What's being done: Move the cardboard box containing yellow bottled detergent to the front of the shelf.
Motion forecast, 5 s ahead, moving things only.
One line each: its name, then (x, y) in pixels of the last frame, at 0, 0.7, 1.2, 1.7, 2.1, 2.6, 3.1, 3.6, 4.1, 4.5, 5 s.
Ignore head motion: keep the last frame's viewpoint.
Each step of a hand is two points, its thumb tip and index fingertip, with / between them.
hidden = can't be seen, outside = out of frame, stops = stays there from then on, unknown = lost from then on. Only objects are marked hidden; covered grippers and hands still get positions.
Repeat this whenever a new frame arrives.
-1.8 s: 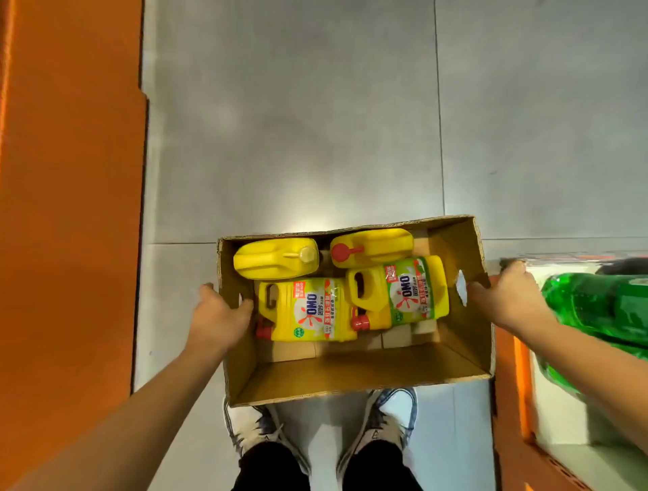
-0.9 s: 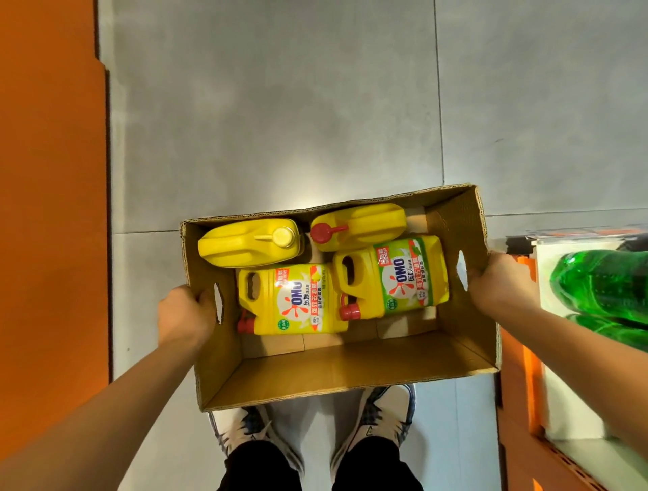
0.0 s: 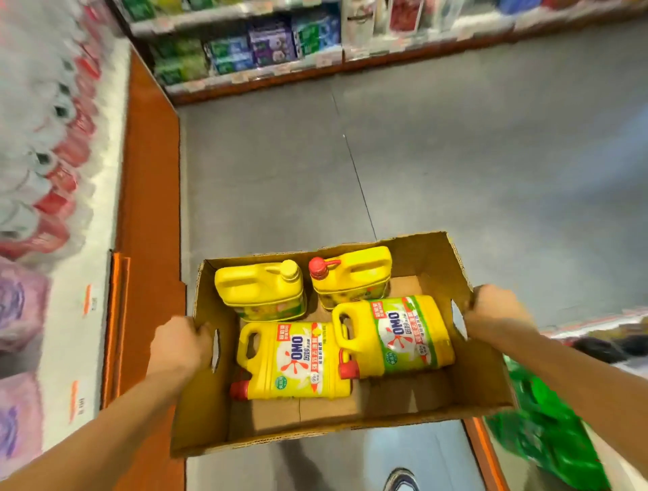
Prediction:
open cardboard box: (338, 344) outside outside outside outside outside outside outside outside (534, 2) (504, 42)
left hand: (206, 322)/(202, 341) outside outside outside outside outside outside outside outside outside/(489, 6) (461, 41)/(462, 50)
right hand: (464, 307)/(471, 311) outside outside outside outside outside outside outside outside outside (550, 19)/(549, 25)

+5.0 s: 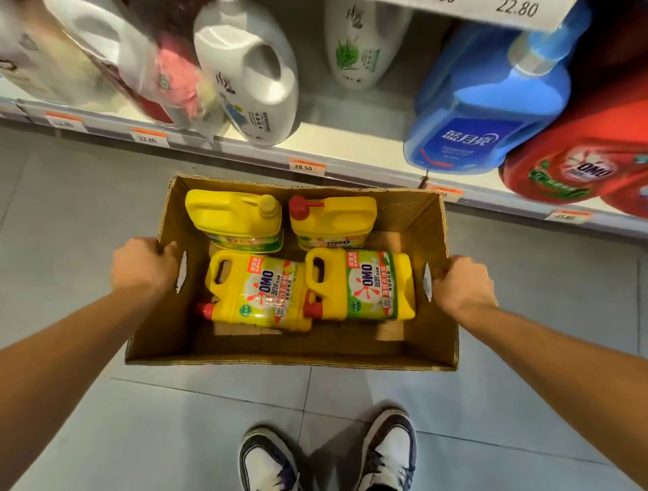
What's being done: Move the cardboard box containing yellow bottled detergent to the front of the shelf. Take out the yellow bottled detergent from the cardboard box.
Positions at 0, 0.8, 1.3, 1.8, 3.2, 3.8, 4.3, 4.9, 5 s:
open cardboard box: (300, 275) (293, 288) (300, 293) stops
yellow OMO detergent jug with green label and red cap: (360, 285) (360, 285) (360, 285) (364, 287) (376, 298) (384, 290) (378, 292) stops
yellow OMO detergent jug with yellow label and red cap: (333, 222) (333, 222) (333, 222) (333, 222) (333, 222) (333, 222) (336, 232) (311, 238) (310, 237)
yellow OMO detergent jug with yellow label and red cap: (258, 292) (258, 292) (258, 292) (258, 290) (278, 296) (286, 298) (293, 321) stops
left hand: (174, 240)/(169, 265) (184, 248)/(168, 252) (244, 278)/(238, 261) (224, 283)/(215, 269) (242, 279)/(226, 267) (250, 271)/(240, 264) (340, 245)/(341, 213) (310, 231)/(304, 221) (305, 232)/(299, 223)
right hand: (437, 269)/(439, 272) (406, 288)/(426, 286) (326, 287)/(333, 279) (288, 291)/(305, 271) (348, 279)/(351, 285) (379, 261)/(378, 272) (380, 260)/(376, 268) (381, 259)/(380, 261) (381, 259)/(381, 258)

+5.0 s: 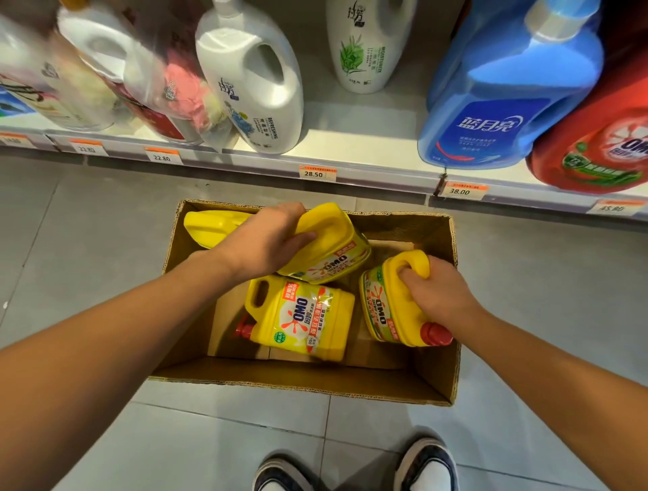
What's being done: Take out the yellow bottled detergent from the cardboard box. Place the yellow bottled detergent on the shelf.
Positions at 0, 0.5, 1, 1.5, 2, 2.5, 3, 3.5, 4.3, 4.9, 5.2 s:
yellow OMO detergent jug with green label and red cap: (401, 300) (384, 305) (372, 329) (372, 329) (372, 329) (372, 329) (380, 304) (395, 295) (509, 205) hidden hidden
yellow OMO detergent jug with yellow label and red cap: (324, 246) (289, 278) (279, 316) (296, 317) (298, 287) (270, 287) (243, 282) (244, 287) (270, 215) hidden hidden
left hand: (314, 234)/(308, 225) (277, 272)/(297, 270) (257, 354)/(277, 334) (270, 285)/(288, 249) (262, 279)/(259, 239) (231, 210)/(235, 205) (216, 223)/(220, 215) (214, 228)/(212, 220) (260, 78)/(252, 70) unknown
right hand: (400, 261)/(400, 262) (372, 281)/(398, 267) (307, 336)/(283, 250) (310, 334)/(292, 273) (302, 295)/(299, 240) (267, 287)/(287, 238) (378, 318)/(407, 295) (414, 275)/(428, 273) (554, 141)/(535, 156) unknown

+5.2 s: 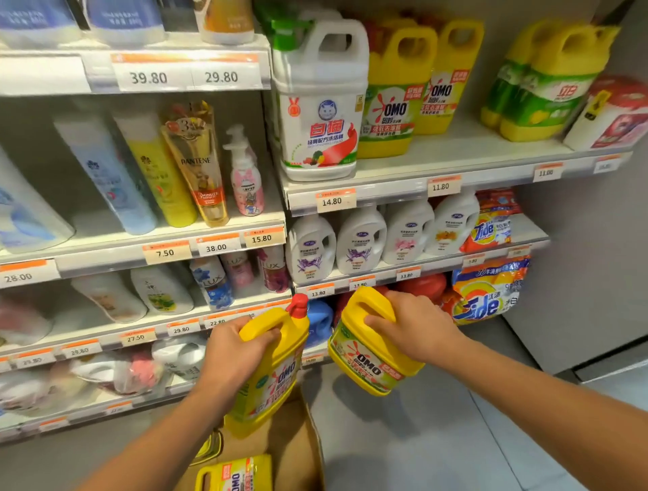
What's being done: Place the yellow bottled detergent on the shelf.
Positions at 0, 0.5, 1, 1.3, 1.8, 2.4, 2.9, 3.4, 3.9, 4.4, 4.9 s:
yellow OMO detergent jug with green label and red cap: (375, 342) (470, 292) (541, 177) (521, 128) (477, 104) (417, 116) (410, 104) (403, 107) (395, 113) stops
yellow OMO detergent jug with yellow label and red cap: (268, 366) (343, 324) (393, 246) (381, 216) (362, 204) (354, 202) (366, 217) (375, 220) (406, 216) (475, 183) (521, 108)
left hand: (279, 326)/(275, 328) (359, 274)/(358, 273) (417, 181)/(408, 178) (408, 138)/(393, 138) (381, 135)/(374, 132) (371, 131)/(365, 127) (383, 151)/(377, 147) (394, 161)/(391, 156) (426, 157)/(417, 154) (506, 114)/(496, 113) (595, 23)/(587, 38)
right hand: (362, 315)/(381, 311) (456, 258)/(464, 257) (527, 123)/(541, 138) (515, 63)/(523, 88) (482, 39)/(497, 55) (452, 50)/(437, 83) (428, 35)/(416, 53) (434, 21)/(423, 66) (451, 47)/(435, 70) (520, 139)/(517, 134) (528, 106)/(550, 57)

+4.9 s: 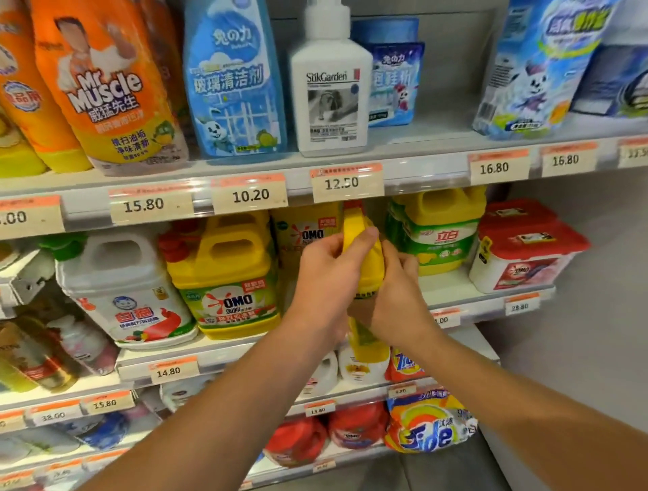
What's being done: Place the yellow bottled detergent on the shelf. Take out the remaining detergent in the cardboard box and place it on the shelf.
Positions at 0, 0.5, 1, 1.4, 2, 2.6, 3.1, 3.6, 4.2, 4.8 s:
yellow OMO detergent jug with yellow label and red cap: (362, 278) (352, 253) (334, 247) (318, 243) stops
left hand: (372, 232)/(378, 240) (340, 233)/(344, 217) (326, 267)/(296, 247) (324, 262)/(286, 245) (328, 277)/(304, 259) (315, 298)/(309, 287) (229, 431)/(234, 435) outside outside outside
right hand: (334, 302)/(374, 235) (343, 259)/(357, 221) (351, 258)/(352, 225) (325, 253)/(346, 225) (319, 254)/(342, 224) (332, 276)/(341, 276) (253, 415)/(262, 427) outside outside outside

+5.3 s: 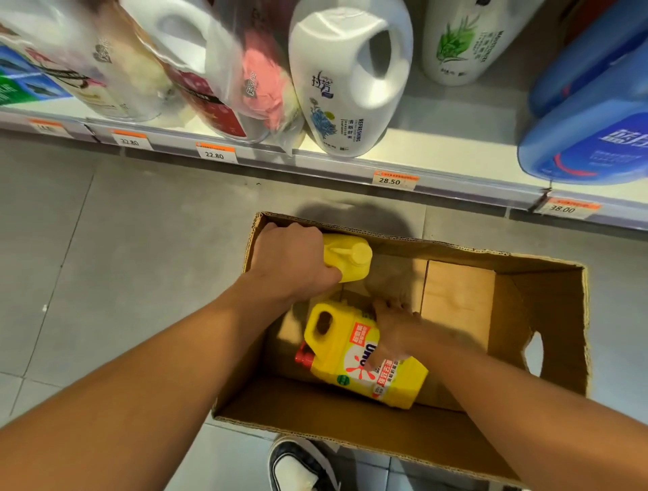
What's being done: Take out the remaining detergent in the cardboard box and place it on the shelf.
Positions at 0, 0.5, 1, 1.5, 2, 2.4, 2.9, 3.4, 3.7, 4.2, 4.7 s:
yellow OMO detergent jug with yellow label and red cap: (363, 355) (358, 346) (450, 315) outside hidden hidden hidden hidden hidden hidden hidden
yellow Liby detergent jug with green label and yellow cap: (330, 258) (351, 266) outside hidden hidden hidden hidden hidden hidden hidden hidden
left hand: (338, 262)/(312, 260) (357, 263)/(324, 261) (626, 82)/(522, 27) unknown
right hand: (366, 370)/(375, 302) (379, 382)/(376, 300) outside/(614, 280) unknown

